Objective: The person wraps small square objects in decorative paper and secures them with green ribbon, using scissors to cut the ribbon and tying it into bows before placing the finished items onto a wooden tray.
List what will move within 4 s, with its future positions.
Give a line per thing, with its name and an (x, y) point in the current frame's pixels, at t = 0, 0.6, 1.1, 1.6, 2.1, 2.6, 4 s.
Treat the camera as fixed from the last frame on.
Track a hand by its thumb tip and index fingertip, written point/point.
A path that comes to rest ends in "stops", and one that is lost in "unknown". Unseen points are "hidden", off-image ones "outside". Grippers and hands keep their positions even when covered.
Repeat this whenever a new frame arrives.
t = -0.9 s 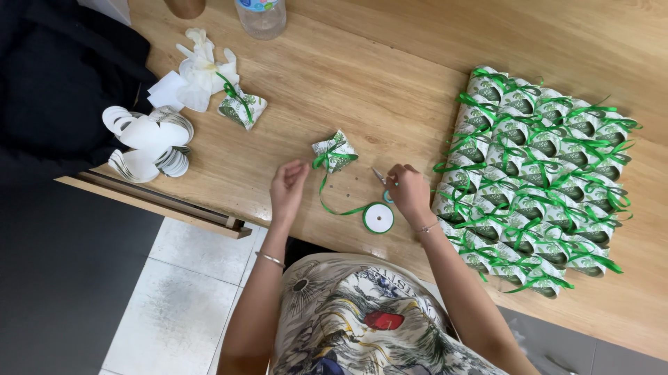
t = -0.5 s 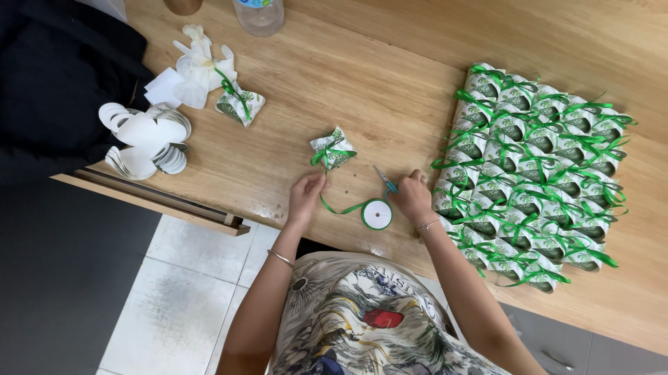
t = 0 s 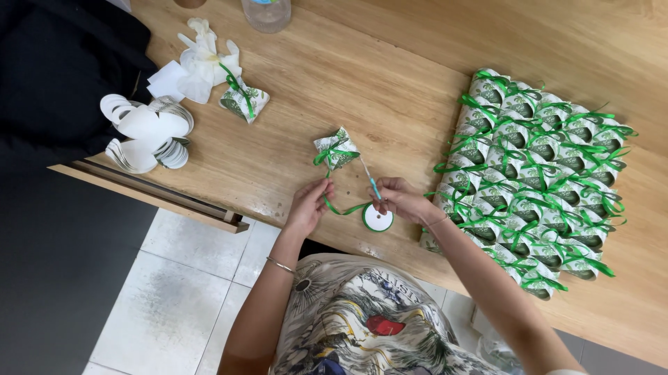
leaf-patterned gift box with green bow: (336, 149) (336, 149) (336, 149) (336, 153) (384, 140) (493, 200) (619, 309)
small teal-handled scissors: (373, 183) (345, 179) (351, 184) (382, 182) (395, 181) stops
green ribbon trailing from a white spool: (340, 211) (339, 217) (337, 224) (356, 221) stops
left hand: (324, 182)/(329, 181) (324, 189)/(330, 187) (324, 193)/(328, 194) (344, 168)/(321, 133) (392, 139)/(372, 95) (524, 202)/(528, 144) (621, 277)/(616, 268)
right hand: (378, 184)/(373, 189) (345, 182)/(358, 188) (358, 187)/(373, 184) (391, 189)/(396, 184) (410, 190)/(409, 178) (513, 227)/(533, 193) (654, 340)/(660, 310)

